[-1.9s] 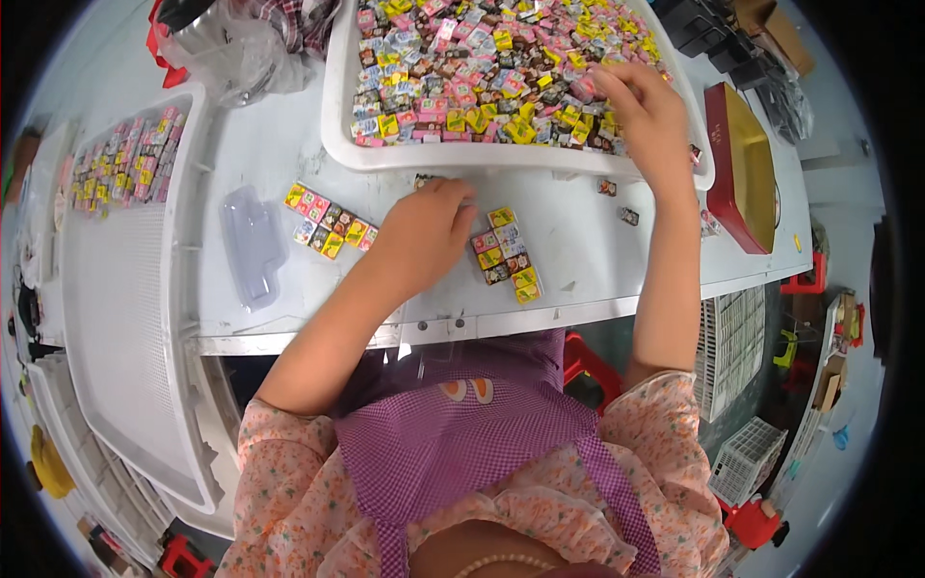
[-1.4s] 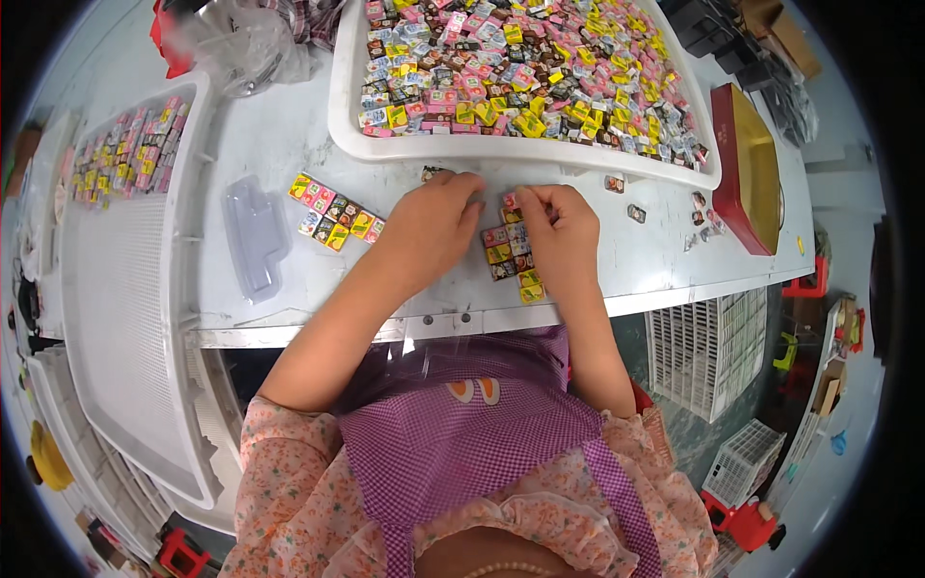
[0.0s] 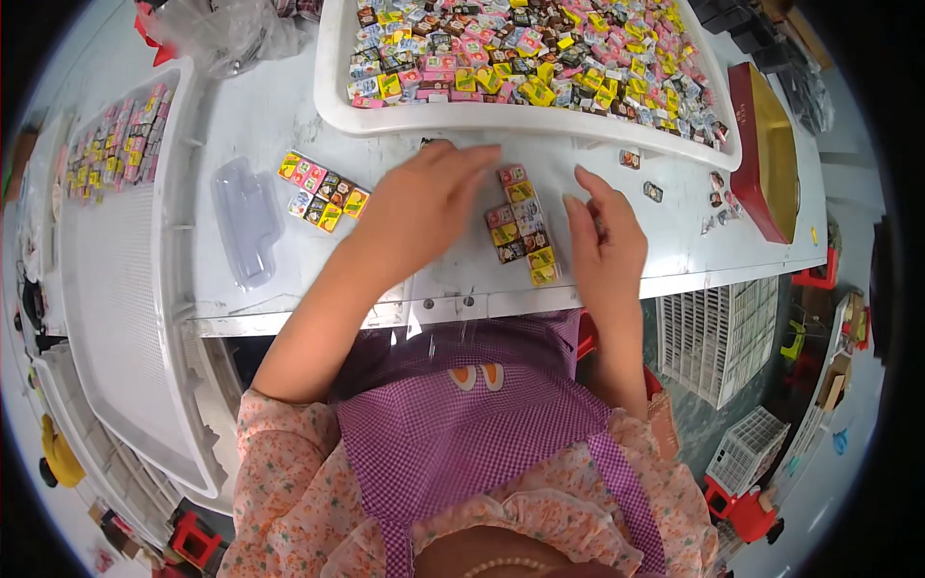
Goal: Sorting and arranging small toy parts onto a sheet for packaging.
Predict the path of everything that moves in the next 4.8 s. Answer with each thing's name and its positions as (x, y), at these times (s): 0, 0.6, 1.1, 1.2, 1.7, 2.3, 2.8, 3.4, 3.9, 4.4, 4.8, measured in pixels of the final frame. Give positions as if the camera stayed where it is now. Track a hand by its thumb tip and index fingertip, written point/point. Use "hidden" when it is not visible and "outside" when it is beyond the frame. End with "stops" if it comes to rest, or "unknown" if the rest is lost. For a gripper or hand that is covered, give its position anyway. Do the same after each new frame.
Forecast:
clear blister pack filled with colorful mini blocks: (522, 225) (522, 224) (518, 223) (520, 222) (499, 239) (417, 296) (301, 185) (296, 176) (326, 182) (337, 182) (321, 194)
pink mini block: (512, 175) (494, 176) (490, 173) (487, 172) (452, 184) (354, 277) (245, 183) (241, 160) (277, 157) (293, 160) (281, 167)
yellow mini block: hidden hidden hidden hidden (586, 284) (535, 297) (536, 258) (494, 208) (459, 171) (511, 188) (541, 185)
left hand: (473, 188)/(495, 160) (426, 176)/(427, 153) (437, 182)/(445, 150) (454, 186)/(462, 150) (442, 194)/(452, 170) (335, 270)/(349, 253) (225, 175)/(237, 163) (230, 149)/(241, 147) (275, 147)/(280, 146) (295, 146)/(285, 149) (415, 318)/(414, 260)
right hand: (569, 209)/(578, 172) (528, 281)/(571, 228) (558, 245)/(571, 248) (559, 244)/(568, 251) (551, 244)/(564, 250) (485, 255)/(494, 261) (518, 197)/(507, 226) (390, 211)/(400, 179) (463, 188)/(476, 169) (511, 202)/(522, 185) (541, 197)/(551, 183)

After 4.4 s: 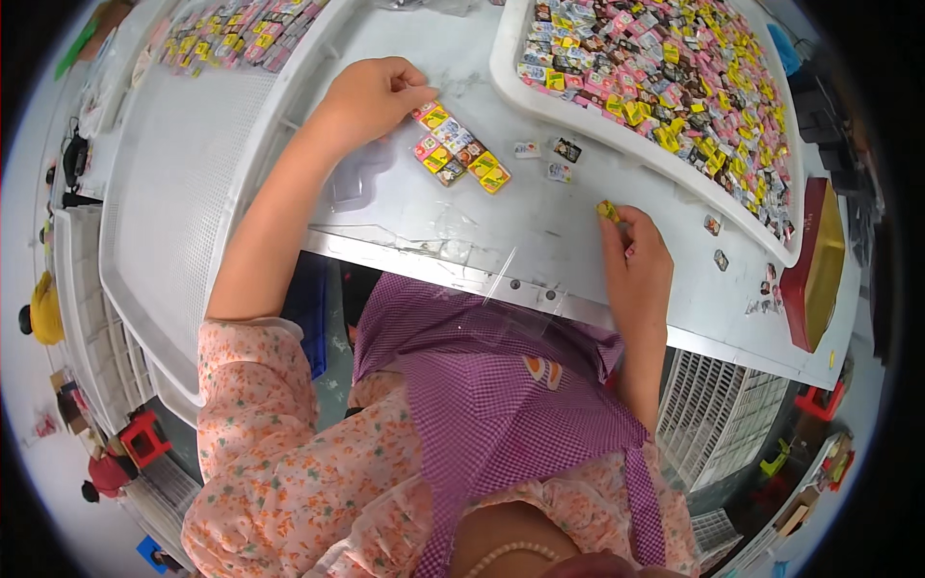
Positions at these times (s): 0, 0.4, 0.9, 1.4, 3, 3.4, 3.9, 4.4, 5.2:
clear plastic blister tray: (506, 296) (506, 296) (576, 248) (591, 227) (598, 243) (600, 242) (605, 245) stops
yellow mini block: (608, 211) (634, 218) (628, 242) (637, 231) (629, 231) (628, 231) (634, 250) (634, 223) (618, 237)
left hand: (430, 97)/(416, 96) (500, 291)/(518, 239) (564, 272)/(584, 235) (536, 234)/(568, 222) (560, 263)/(583, 221) (551, 247)/(580, 220) (621, 269)/(646, 240) (617, 220)/(630, 208) (597, 232)/(638, 215)
right hand: (606, 223)/(617, 212) (630, 229)/(642, 220) (623, 259)/(636, 244) (630, 244)/(646, 232) (622, 243)/(641, 245) (627, 241)/(636, 234) (687, 234)/(651, 204) (674, 228)/(664, 203) (645, 238)/(654, 217)

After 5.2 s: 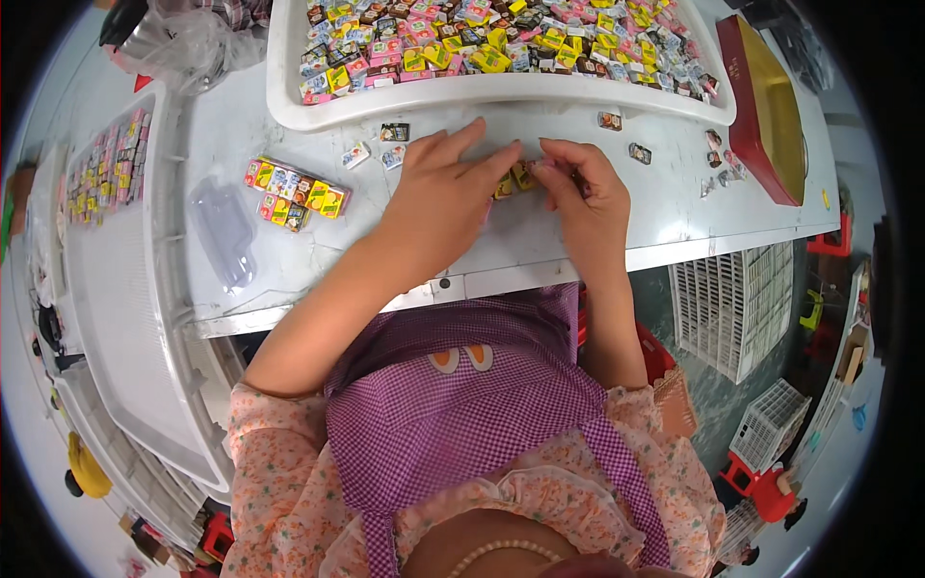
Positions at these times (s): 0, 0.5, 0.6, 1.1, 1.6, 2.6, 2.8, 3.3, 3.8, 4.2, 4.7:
yellow mini block: (503, 186) (499, 181) (500, 186) (497, 185) (494, 181) (506, 179) (502, 178) (507, 178) (510, 175) (517, 177) (520, 180)
left hand: (481, 191)/(515, 152) (475, 203)/(493, 150) (476, 206)/(490, 168) (494, 207)/(490, 174) (494, 205)/(485, 177) (483, 199)/(493, 170) (484, 198)/(495, 167) (493, 199)/(485, 177) (499, 195)/(503, 163) (495, 198)/(503, 167) (498, 203)/(506, 182)
right hand: (539, 170)/(539, 145) (536, 167)/(537, 147) (536, 166)/(536, 147) (533, 167)/(533, 150) stops

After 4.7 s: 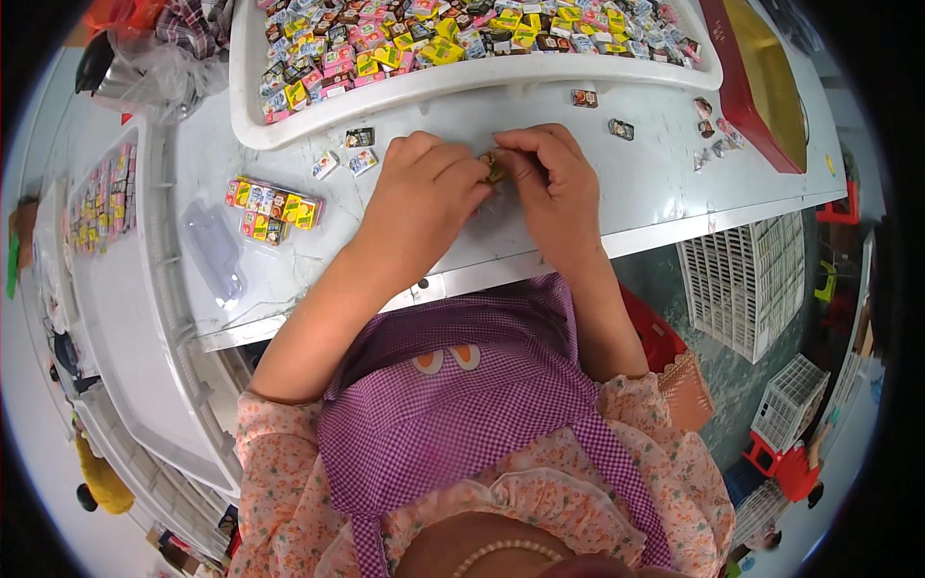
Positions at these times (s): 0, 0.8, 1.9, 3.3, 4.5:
yellow mini block: (490, 171) (474, 134) stops
yellow mini block: hidden (493, 146) (483, 125) stops
pink mini block: (474, 217) (474, 217) (438, 175) (443, 154) (443, 154)
pink mini block: hidden (504, 155) (464, 167) (464, 142) (464, 142)
pink mini block: hidden hidden hidden (505, 157) (572, 150)
left hand: (476, 195)/(481, 173) (459, 218)/(464, 156) (434, 192)/(428, 181) (442, 203)/(432, 187) (443, 179)/(451, 159)
right hand: (509, 157)/(499, 139) (517, 153)/(506, 138) (486, 177)/(466, 153) (504, 178)/(504, 155) (610, 135)/(605, 103)

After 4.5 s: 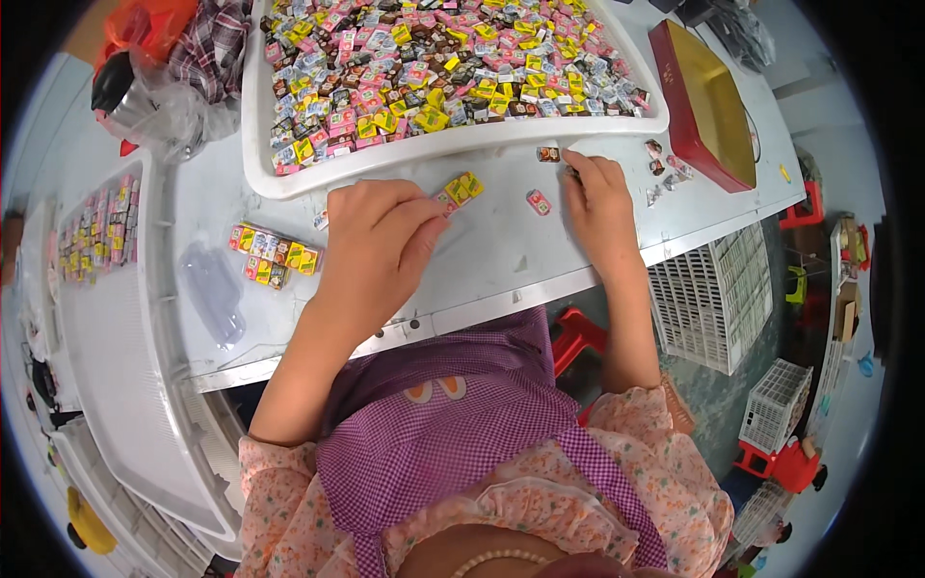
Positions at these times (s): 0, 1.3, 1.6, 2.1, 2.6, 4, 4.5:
dark brown mini block: (548, 153) (418, 218) (416, 217) stops
black mini block: (572, 173) (433, 232) hidden hidden hidden (394, 226) (394, 226)
yellow mini block: hidden hidden hidden hidden hidden (457, 116) (447, 172)
left hand: (428, 231)/(435, 213) (411, 271)/(407, 257) (412, 269)/(397, 248) (402, 270)/(392, 248) (402, 267)/(392, 248) (413, 267)/(393, 244) (406, 262)/(386, 236)
right hand: (569, 183)/(564, 154) (437, 232)/(443, 216) (424, 236)/(415, 220) (419, 245)/(406, 230) (426, 249)/(409, 233) (467, 104)/(451, 101) (468, 161)/(444, 141)

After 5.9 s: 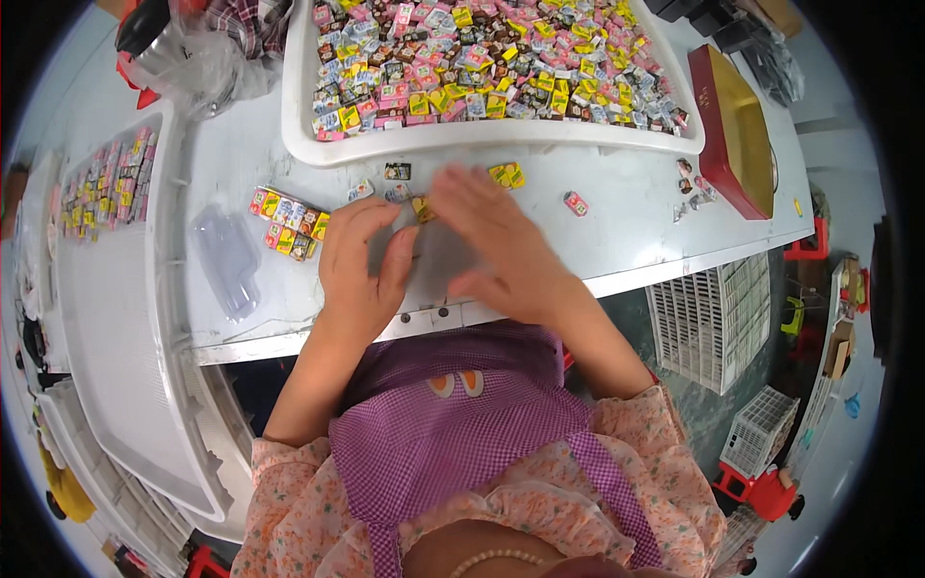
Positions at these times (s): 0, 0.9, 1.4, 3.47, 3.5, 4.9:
yellow mini block: hidden (433, 87) (479, 190) (475, 208) (474, 209) (468, 222)
yellow mini block: hidden (592, 66) (520, 203) (489, 206) (489, 207) (483, 219)
left hand: (406, 231)/(390, 209) (429, 99)/(439, 80) (462, 188)/(474, 166) (465, 225)/(464, 212) (463, 224)/(463, 212) (461, 233)/(463, 216)
right hand: (447, 272)/(441, 184) (607, 87)/(601, 69) (532, 200)/(525, 186) (501, 233)/(495, 211) (500, 233)/(493, 210) (571, 217)/(571, 197)

